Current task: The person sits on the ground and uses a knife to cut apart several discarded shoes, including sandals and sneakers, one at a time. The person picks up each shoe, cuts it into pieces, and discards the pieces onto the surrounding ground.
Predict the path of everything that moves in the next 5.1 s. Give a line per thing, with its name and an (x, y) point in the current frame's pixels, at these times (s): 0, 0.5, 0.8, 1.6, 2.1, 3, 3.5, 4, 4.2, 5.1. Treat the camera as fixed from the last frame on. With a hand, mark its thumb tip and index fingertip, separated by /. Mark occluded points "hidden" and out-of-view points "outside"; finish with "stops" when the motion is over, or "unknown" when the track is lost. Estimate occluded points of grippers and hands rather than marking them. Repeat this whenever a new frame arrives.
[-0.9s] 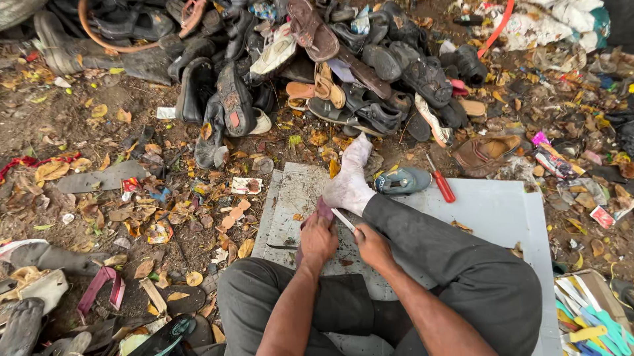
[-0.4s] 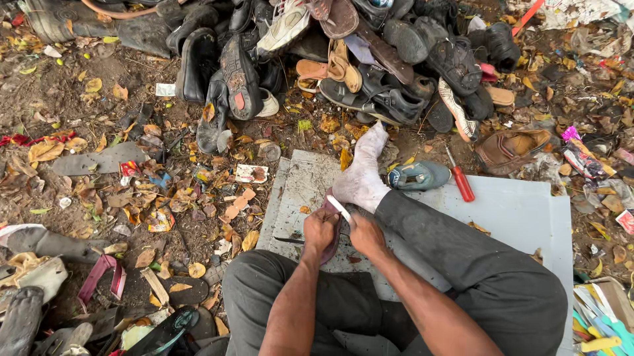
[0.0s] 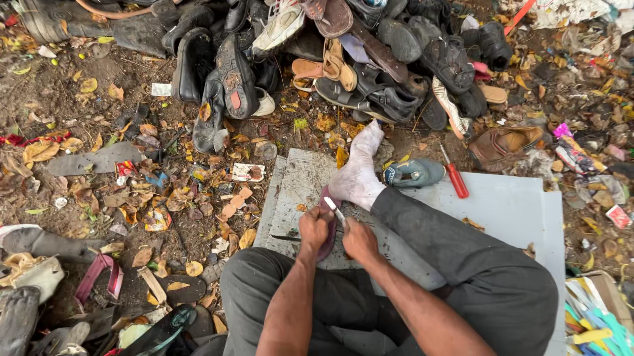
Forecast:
knife with red handle: (338, 213) (344, 229) (318, 200) (329, 216) (336, 237) (330, 247) (358, 230) (382, 240) (376, 238) (517, 248)
maroon sandal sole: (327, 227) (326, 225) (325, 226) (326, 226) (326, 226) (326, 226) (326, 226) (330, 225) (339, 219) hidden
maroon sandal strap piece: hidden hidden hidden hidden hidden (251, 199) (224, 284) hidden hidden hidden
left hand: (327, 215)/(323, 217) (318, 212)/(306, 205) (315, 208)/(312, 210) (289, 206)/(290, 207) (298, 198)/(301, 203) (229, 188)/(235, 195) (149, 273)/(183, 263) (324, 223)/(315, 224) (341, 243)/(333, 250) (313, 218)/(316, 222)
right hand: (346, 227)/(347, 227) (354, 237)/(355, 236) (326, 209)/(323, 200) (339, 229)/(337, 217) (343, 246)/(341, 236) (344, 256)/(338, 247) (372, 244)/(367, 234) (371, 248)/(379, 249) (362, 245)/(369, 251) (503, 239)/(492, 244)

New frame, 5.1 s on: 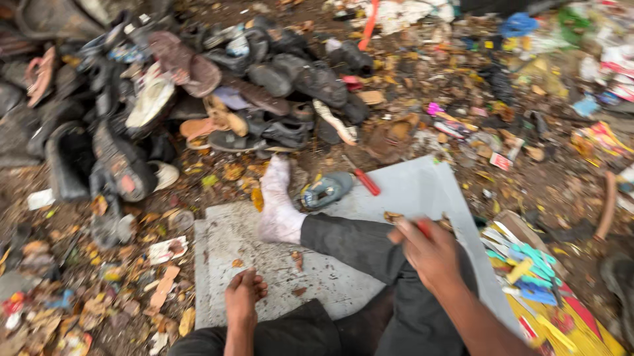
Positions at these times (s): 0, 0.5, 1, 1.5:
knife with red handle: (420, 227) (280, 128) (260, 266) (322, 262)
small black shoe: (285, 132) (258, 194) (233, 255) (241, 258)
left hand: (250, 269)/(255, 271) (260, 257)/(264, 261) (247, 262)/(225, 251) (259, 277)/(240, 276)
right hand: (407, 225)/(402, 232) (294, 140)/(291, 131) (262, 279)/(264, 270) (323, 280)/(323, 282)

